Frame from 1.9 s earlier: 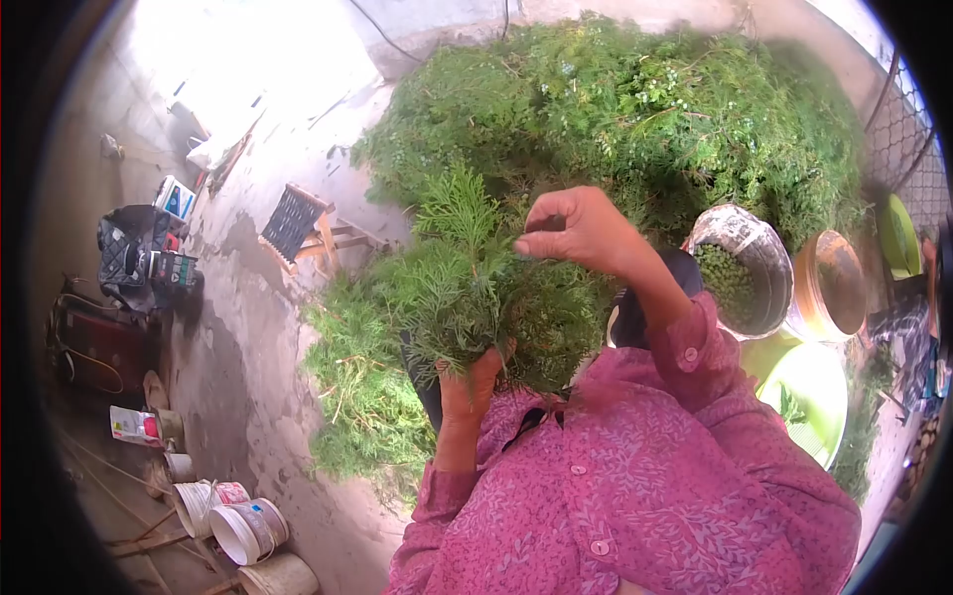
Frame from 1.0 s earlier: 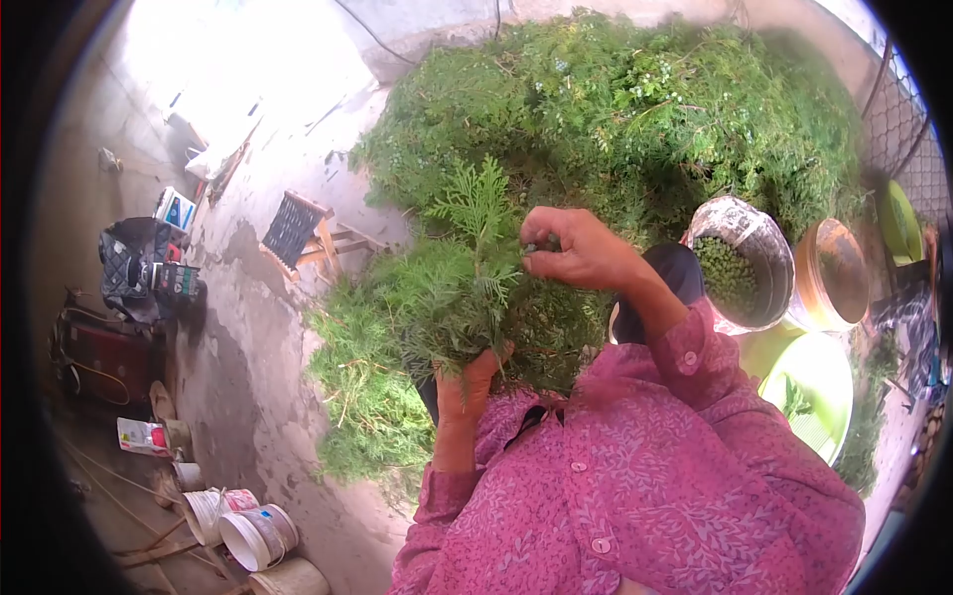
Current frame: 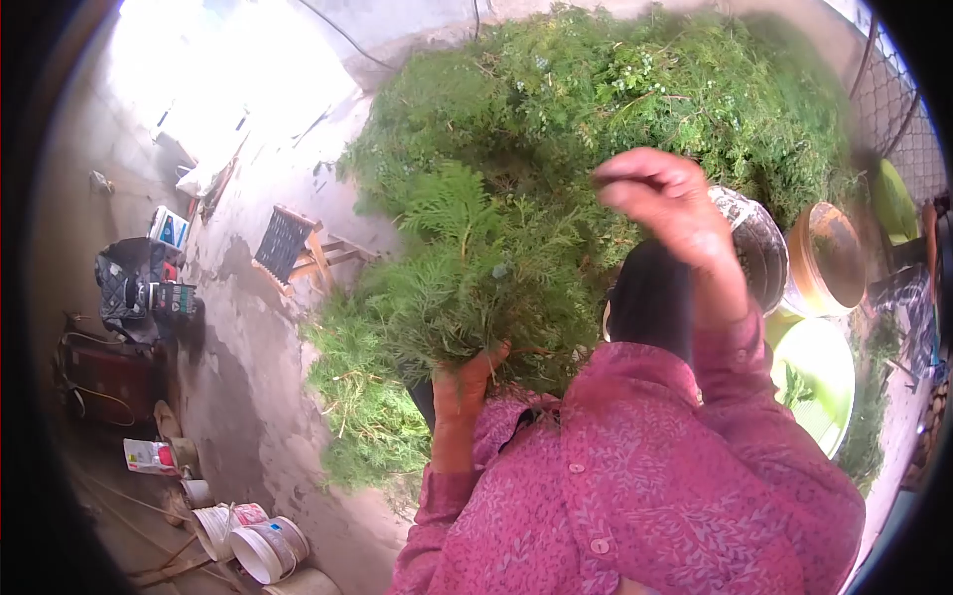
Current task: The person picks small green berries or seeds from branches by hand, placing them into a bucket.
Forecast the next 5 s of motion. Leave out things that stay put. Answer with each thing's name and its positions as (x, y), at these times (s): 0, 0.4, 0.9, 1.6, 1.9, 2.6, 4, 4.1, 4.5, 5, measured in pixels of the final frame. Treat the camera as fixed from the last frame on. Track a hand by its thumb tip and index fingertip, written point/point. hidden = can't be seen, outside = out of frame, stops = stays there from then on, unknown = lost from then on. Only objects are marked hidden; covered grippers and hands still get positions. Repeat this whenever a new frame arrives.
large leafy cypress branch: (454, 275) (444, 285) (447, 287) (451, 291) (455, 289) (455, 287) (455, 296) (462, 301) (481, 294) (484, 296)
left hand: (500, 345)/(472, 316) (486, 354)/(458, 322) (491, 357)/(466, 326) (499, 357)/(473, 322) (496, 358)/(473, 322) (466, 352)/(448, 326) (467, 344)/(455, 327) (475, 344)/(459, 332) (488, 351)/(479, 332) (470, 352)/(469, 339)
right hand: (611, 190)/(603, 176) (506, 277)/(501, 253) (497, 302)/(496, 263) (504, 304)/(493, 277) (511, 298)/(499, 276) (730, 183)/(738, 163) (485, 321)/(490, 288) (487, 314)/(493, 284) (507, 269)/(506, 248) (535, 279)/(535, 264)

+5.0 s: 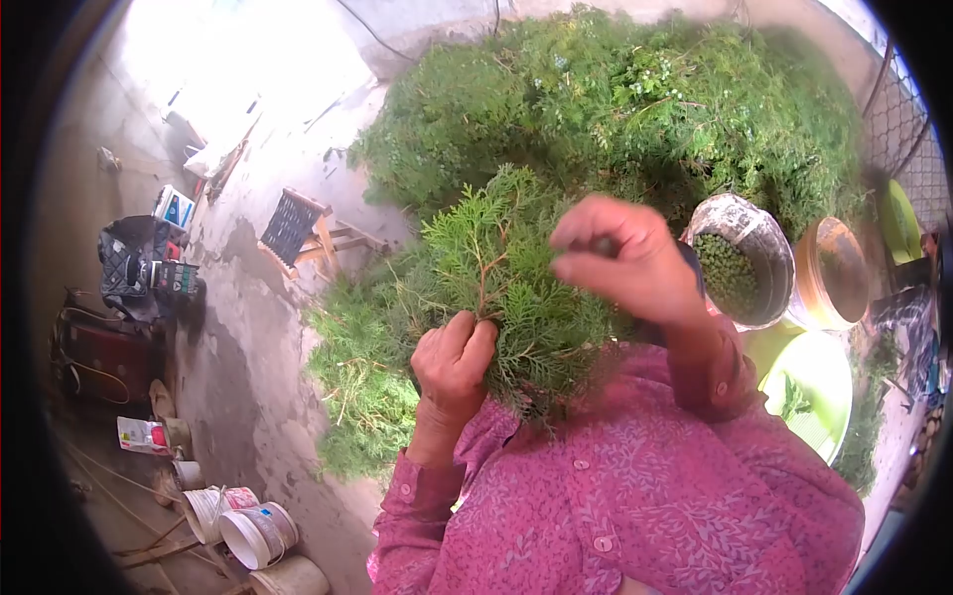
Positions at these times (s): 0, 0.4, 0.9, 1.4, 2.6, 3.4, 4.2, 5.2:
large leafy cypress branch: (503, 286) (501, 286) (416, 250) (420, 254) (279, 332) (373, 311) stops
left hand: (487, 341)/(487, 327) (487, 338)/(489, 325) (412, 310)/(426, 303) (393, 321)/(403, 316) (317, 354)/(303, 350) (511, 194)/(499, 176) (492, 187)/(480, 170) (491, 134)/(491, 136)
right hand: (563, 269)/(564, 253) (537, 301)/(530, 284) (752, 179)/(758, 166) (710, 244)/(717, 230) (720, 263)/(725, 246) (562, 186)/(565, 186) (541, 165)/(541, 167) (560, 110)/(561, 112)

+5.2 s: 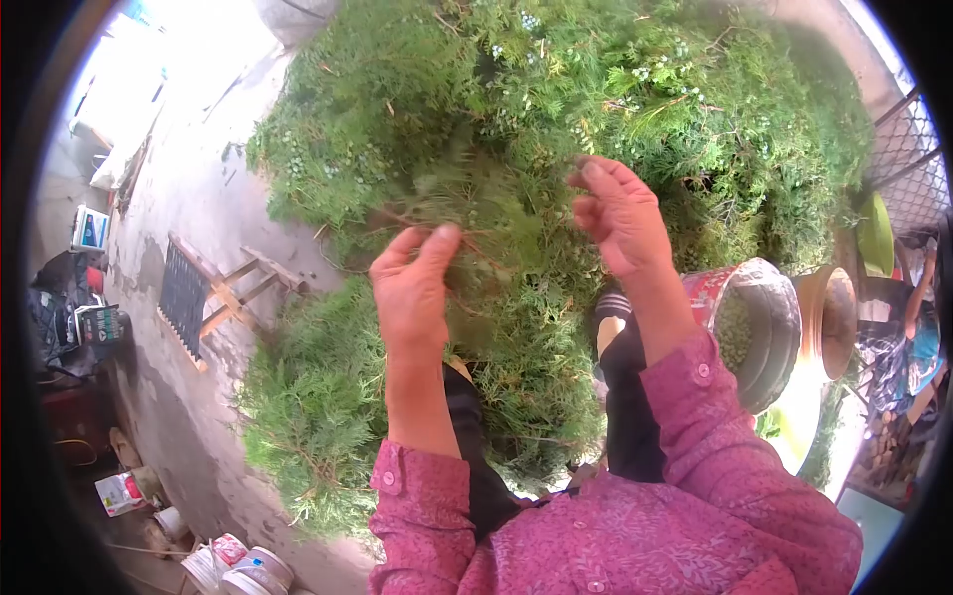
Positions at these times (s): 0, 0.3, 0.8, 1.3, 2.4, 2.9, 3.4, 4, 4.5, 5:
small cypress sprig: (462, 231) (449, 221) (453, 220) (484, 208) (471, 219) (425, 226) (430, 224) (433, 235) hidden hidden
left hand: (450, 227)/(448, 225) (412, 215)/(402, 216) (400, 215)/(398, 222) (460, 210)/(453, 213) (429, 215)/(436, 223) (369, 215)/(372, 216) (373, 216)/(384, 219) (392, 220)/(381, 224) (493, 313)/(470, 273) (463, 330)/(440, 293)
right hand: (588, 168)/(583, 162) (517, 249)/(516, 260) (533, 236)/(533, 249) (518, 226)/(513, 239) (510, 240)/(502, 226) (526, 270)/(509, 271) (500, 271)/(490, 263) (551, 214)/(538, 212) (646, 198)/(636, 188) (687, 286)/(694, 264)

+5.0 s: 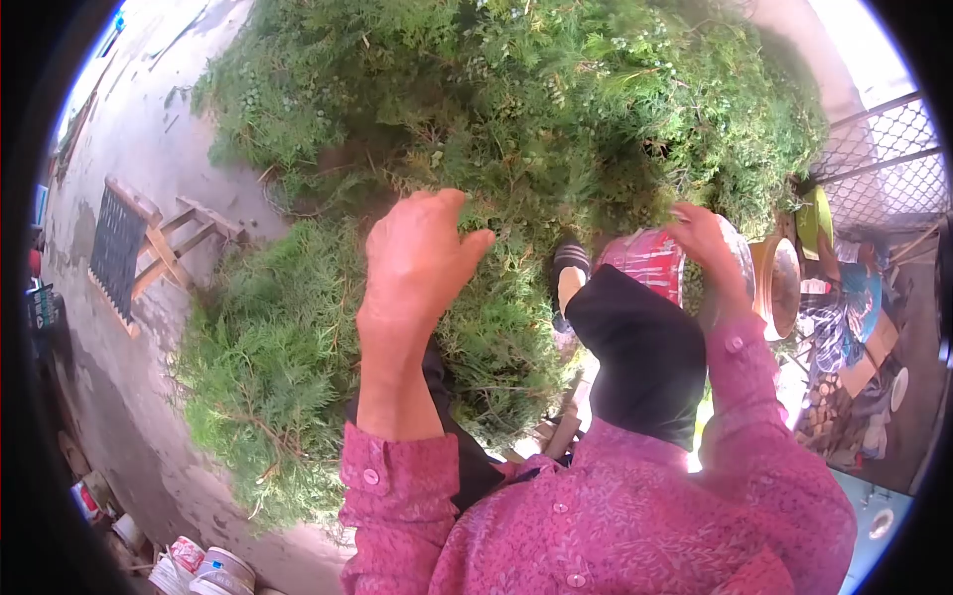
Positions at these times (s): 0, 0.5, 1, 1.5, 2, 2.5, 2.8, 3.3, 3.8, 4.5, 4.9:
cypress sprig with berries: hidden (498, 203) (531, 180) (552, 161) (574, 155) (571, 148) (545, 157) (514, 154) (512, 156) (494, 145) (483, 143)
left hand: (478, 238)/(449, 200) (440, 231)/(415, 201) (434, 238)/(409, 203) (514, 231)/(499, 133) (568, 204)/(556, 151) (566, 122)/(558, 134) (568, 144)/(539, 161) (502, 117)/(501, 147) (513, 126)/(516, 153) (439, 104)/(445, 123) (421, 105)/(440, 120)
right hand: (668, 226)/(671, 209) (498, 213)/(505, 207) (541, 197)/(542, 195) (614, 155)/(600, 160) (615, 142)/(595, 133) (606, 161)/(596, 146) (590, 173)/(575, 161) (561, 179)/(552, 162) (553, 180)/(545, 177) (601, 137)/(593, 138) (561, 168)/(548, 172)

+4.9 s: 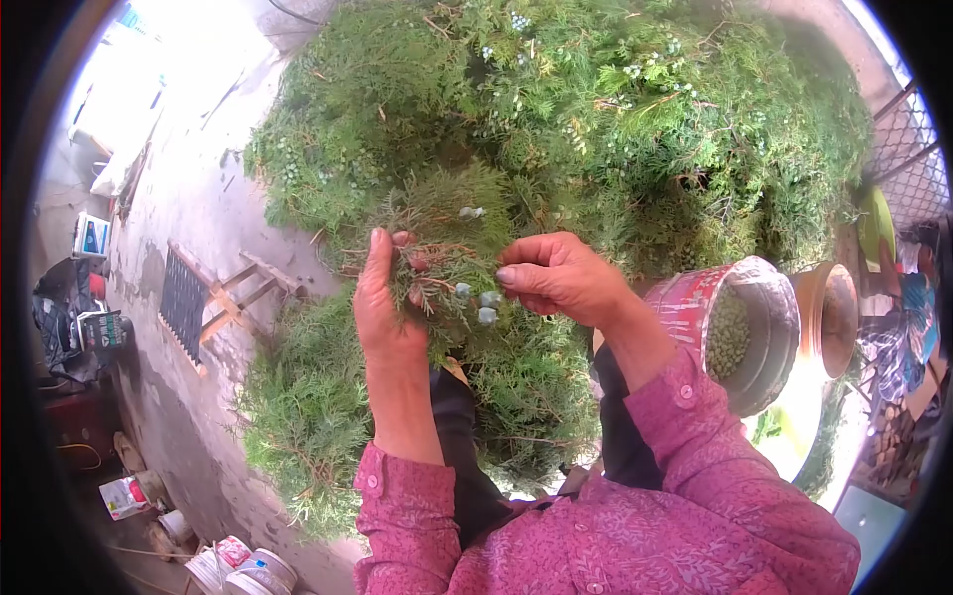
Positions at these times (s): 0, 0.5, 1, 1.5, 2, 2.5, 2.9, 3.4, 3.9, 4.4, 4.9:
cypress sprig with berries: (441, 250) (452, 256) (435, 264) (456, 264) (445, 268) (450, 263) (463, 268) (435, 281) (419, 259) (420, 260) (416, 252)
left hand: (374, 231)/(398, 237) (395, 233)/(414, 243) (368, 236)/(385, 243) (396, 236)/(414, 249) (392, 238)/(407, 252) (400, 236)/(400, 241) (417, 238)/(433, 253) (390, 244)/(395, 254) (368, 239)/(384, 248) (371, 237)/(385, 247) (364, 241)/(383, 247)
right hand: (502, 273)/(498, 274) (506, 261)/(508, 262) (549, 207)/(533, 201) (518, 241)/(511, 234) (508, 274)/(510, 277) (526, 256)/(517, 246) (498, 266)/(505, 257) (577, 215)/(565, 217) (485, 290)/(481, 266) (477, 301)/(478, 294) (504, 256)/(498, 251)

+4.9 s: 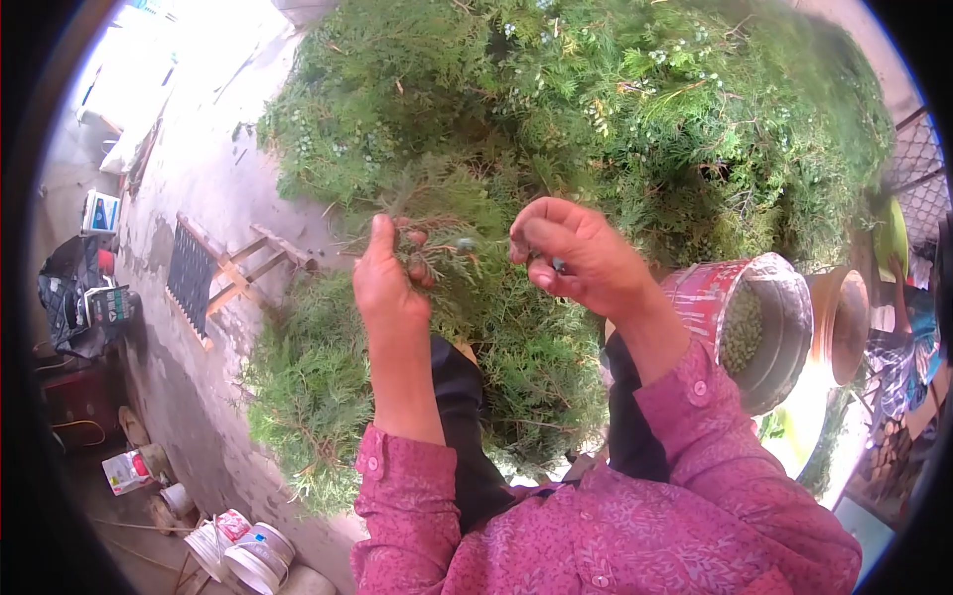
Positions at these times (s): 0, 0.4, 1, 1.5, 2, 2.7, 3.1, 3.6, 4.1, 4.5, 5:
cypress sprig with berries: (432, 226) (449, 231) (413, 235) (411, 228) (406, 225) (477, 234) hidden hidden hidden hidden hidden
left hand: (377, 213)/(397, 220) (410, 208)/(430, 221) (349, 224)/(373, 221) (346, 226)/(365, 228) (332, 219)/(360, 226) (380, 227)/(410, 237) (551, 445)/(544, 427) (550, 432)/(549, 413) (531, 407)/(535, 392) stops
right hand: (526, 234)/(519, 229) (497, 257)/(500, 248) (460, 297)/(460, 312) (456, 300)/(455, 314) (487, 254)/(475, 269) (504, 240)/(506, 244) (748, 224)/(748, 218) (645, 270)/(653, 257) (541, 279)/(548, 266) (556, 278)/(558, 278) (559, 245)/(557, 249)

